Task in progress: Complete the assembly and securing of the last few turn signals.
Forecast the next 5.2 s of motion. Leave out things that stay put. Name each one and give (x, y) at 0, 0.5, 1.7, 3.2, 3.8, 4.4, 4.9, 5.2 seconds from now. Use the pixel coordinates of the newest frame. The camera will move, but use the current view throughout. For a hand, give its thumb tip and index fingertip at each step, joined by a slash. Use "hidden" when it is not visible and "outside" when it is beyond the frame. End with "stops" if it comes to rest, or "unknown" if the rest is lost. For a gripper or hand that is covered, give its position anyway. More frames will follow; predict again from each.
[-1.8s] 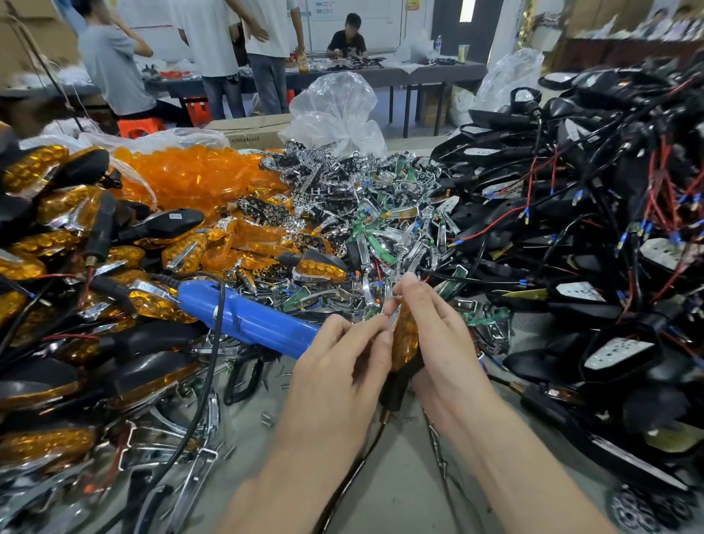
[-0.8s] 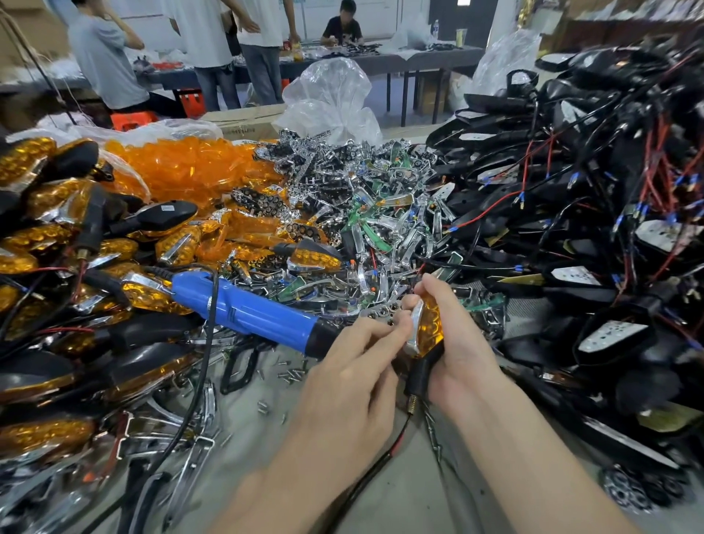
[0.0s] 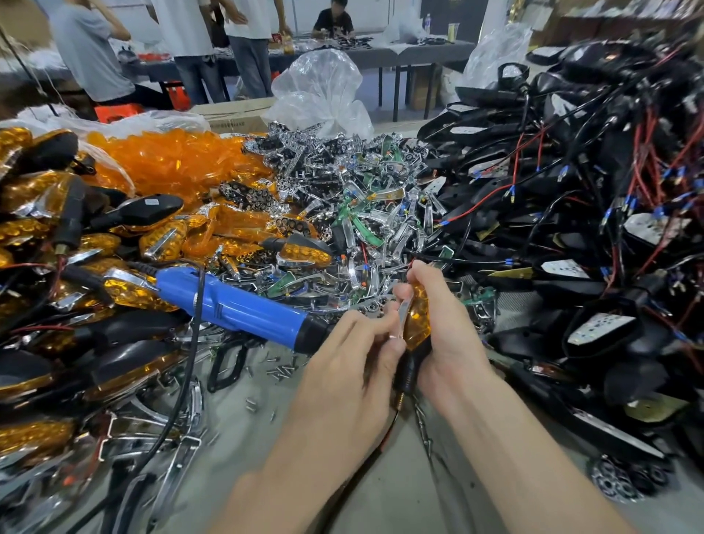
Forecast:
amber-lens turn signal: (415, 325) (411, 331) (414, 333) (412, 321) (412, 317) (383, 299) (378, 302) (376, 300)
left hand: (393, 337)/(401, 323) (392, 330)/(399, 318) (397, 345)/(402, 325) (404, 352)/(396, 324) (394, 310)/(417, 322) (375, 318)/(393, 299) (371, 318)/(386, 297) (393, 334)/(363, 277)
right hand: (406, 262)/(408, 281) (399, 269)/(408, 295) (402, 273)/(410, 288) (405, 263)/(409, 283) (409, 244)/(410, 269) (368, 270)/(362, 262) (373, 272)/(365, 274) (399, 262)/(365, 242)

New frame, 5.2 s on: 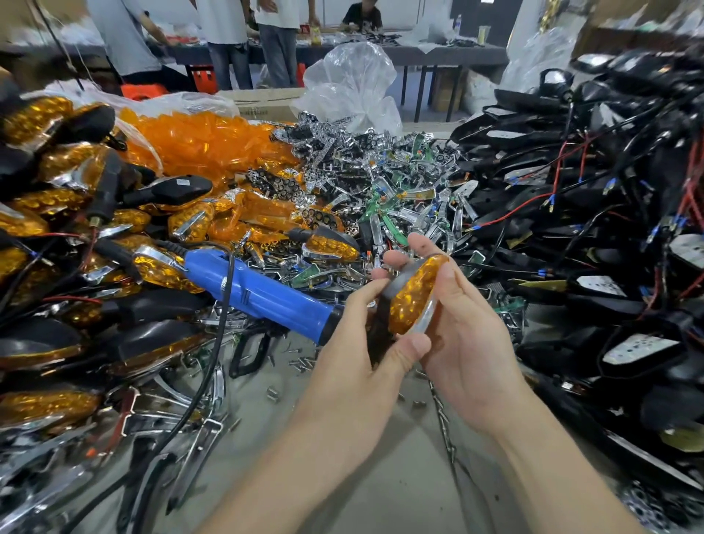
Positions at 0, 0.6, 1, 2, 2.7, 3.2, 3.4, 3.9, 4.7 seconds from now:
amber-lens turn signal: (409, 299) (407, 301) (400, 299) (421, 303) (423, 308) (417, 309) (412, 310) (412, 308) (471, 284)
left hand: (427, 335)/(397, 275) (423, 331)/(395, 266) (404, 337)/(400, 273) (416, 341)/(409, 275) (441, 343)/(403, 264) (434, 340)/(414, 268) (430, 336)/(408, 281) (419, 334)/(419, 291) (354, 364)/(357, 359)
right hand: (437, 263)/(401, 239) (432, 271)/(404, 258) (427, 276)/(404, 261) (443, 268)/(411, 242) (431, 256)/(416, 271) (429, 261)/(414, 276) (413, 265)/(415, 277) (409, 271)/(423, 277) (496, 251)/(469, 242)

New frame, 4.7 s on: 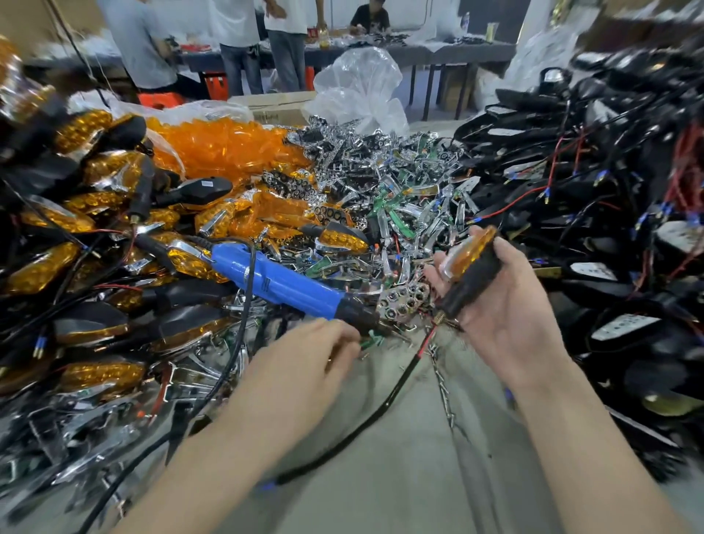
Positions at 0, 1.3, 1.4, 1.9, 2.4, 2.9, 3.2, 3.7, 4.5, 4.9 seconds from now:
amber-lens turn signal: (469, 270) (441, 312) (443, 309) (439, 318) (439, 308) (441, 306) (436, 308) (438, 308) (434, 311) (435, 313)
blue electric screwdriver: (295, 290) (295, 290) (295, 290) (295, 291) (254, 246) (259, 219) (268, 226) (269, 233) (277, 235) (283, 232)
left hand: (362, 340)/(364, 338) (436, 279)/(447, 276) (440, 277)/(438, 272) (303, 287)/(294, 296) (272, 217)/(264, 222) (281, 184)/(279, 194) (288, 190)/(285, 199) (286, 200)/(283, 208) (301, 204)/(296, 212) (309, 205)/(304, 214)
right hand: (491, 239)/(466, 231) (451, 267)/(432, 253) (450, 268)/(433, 257) (430, 281)/(422, 263) (452, 268)/(436, 263) (445, 268)/(431, 260) (442, 268)/(426, 261) (445, 269)/(428, 261) (452, 272)/(437, 266) (451, 278)/(436, 270)

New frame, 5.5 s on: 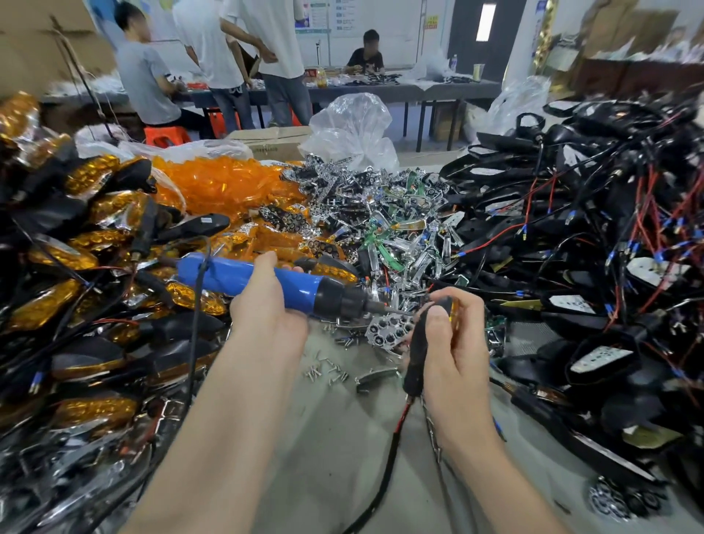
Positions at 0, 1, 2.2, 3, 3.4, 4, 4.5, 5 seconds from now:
amber-lens turn signal: (421, 341) outside hidden hidden hidden hidden hidden hidden
blue electric screwdriver: (275, 288) (280, 317) stops
black signal housing with white LED board: hidden hidden hidden hidden hidden hidden (458, 209) (450, 316)
left hand: (280, 252)/(278, 264) outside (336, 212)/(342, 212) (515, 212)/(507, 211) (566, 145)/(540, 166) unknown
right hand: (437, 306)/(431, 295) outside (404, 221)/(394, 205) (575, 212)/(584, 186) (629, 192)/(641, 167) (631, 74)/(658, 24) (452, 197)/(417, 200) (455, 292)/(451, 283)

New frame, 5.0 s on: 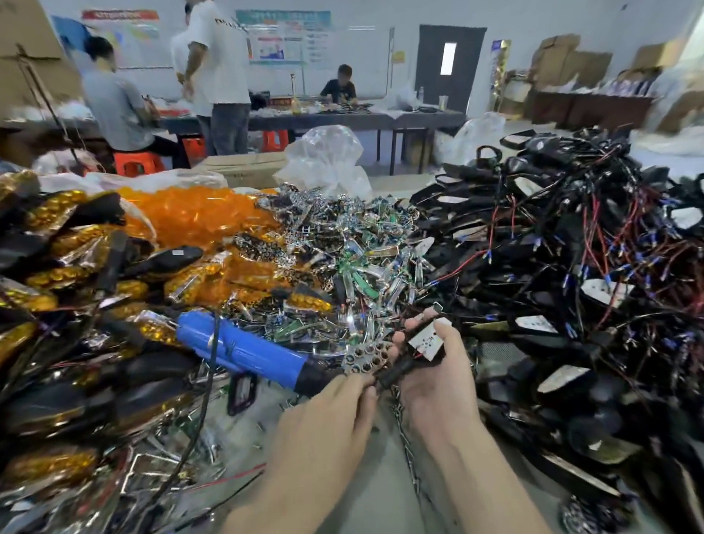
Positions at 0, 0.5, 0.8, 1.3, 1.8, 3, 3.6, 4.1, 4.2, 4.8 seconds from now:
black signal housing with white LED board: (424, 345) (424, 342) (424, 341) (469, 338) (416, 341) (419, 341) (418, 341) (427, 343) stops
chrome multi-hole reflector: (365, 358) (365, 358) (365, 358) (365, 358) (365, 358) (365, 358) (365, 358) (365, 358) (365, 358) (377, 347)
left hand: (377, 386)/(377, 371) (375, 392)/(374, 387) (374, 393)/(373, 383) (354, 408)/(354, 416) (366, 403)/(363, 393) (365, 396)/(355, 406) (367, 403)/(359, 410) (347, 367)/(353, 359) (342, 348)/(346, 345) (356, 358)/(367, 332)
right hand: (428, 321)/(423, 312) (429, 318)/(420, 313) (428, 319)/(419, 314) (475, 319)/(470, 313) (419, 319)/(410, 314) (421, 316)/(414, 316) (421, 311)/(410, 318) (431, 314)/(422, 318) stops

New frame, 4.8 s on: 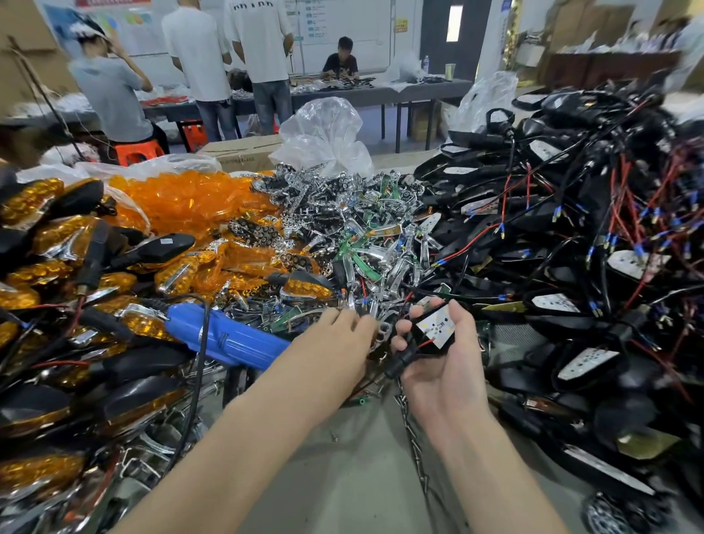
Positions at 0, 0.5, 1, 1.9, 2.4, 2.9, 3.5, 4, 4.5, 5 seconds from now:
black signal housing with white LED board: (433, 329) (426, 324) (413, 324) (412, 332) (429, 339) (428, 341) (420, 341) (413, 345) stops
chrome multi-hole reflector: (380, 334) (370, 327) (380, 331) (409, 318) (425, 319) (422, 326) (413, 324) (406, 328) stops
left hand: (357, 346)/(369, 318) (396, 357)/(376, 303) (406, 370)/(376, 300) (412, 355)/(397, 320) (406, 360)/(410, 330) (403, 360)/(412, 333) (392, 348)/(393, 342) (391, 350)/(385, 348) (390, 356)/(386, 356) (388, 360)/(392, 314)
right hand: (440, 298)/(428, 301) (429, 293)/(416, 295) (418, 294)/(402, 299) (420, 294)/(406, 289) (436, 297)/(402, 304) (448, 296)/(402, 303) (432, 292)/(404, 301) (433, 295)/(394, 307) (428, 296)/(396, 311) (420, 295)/(390, 307)

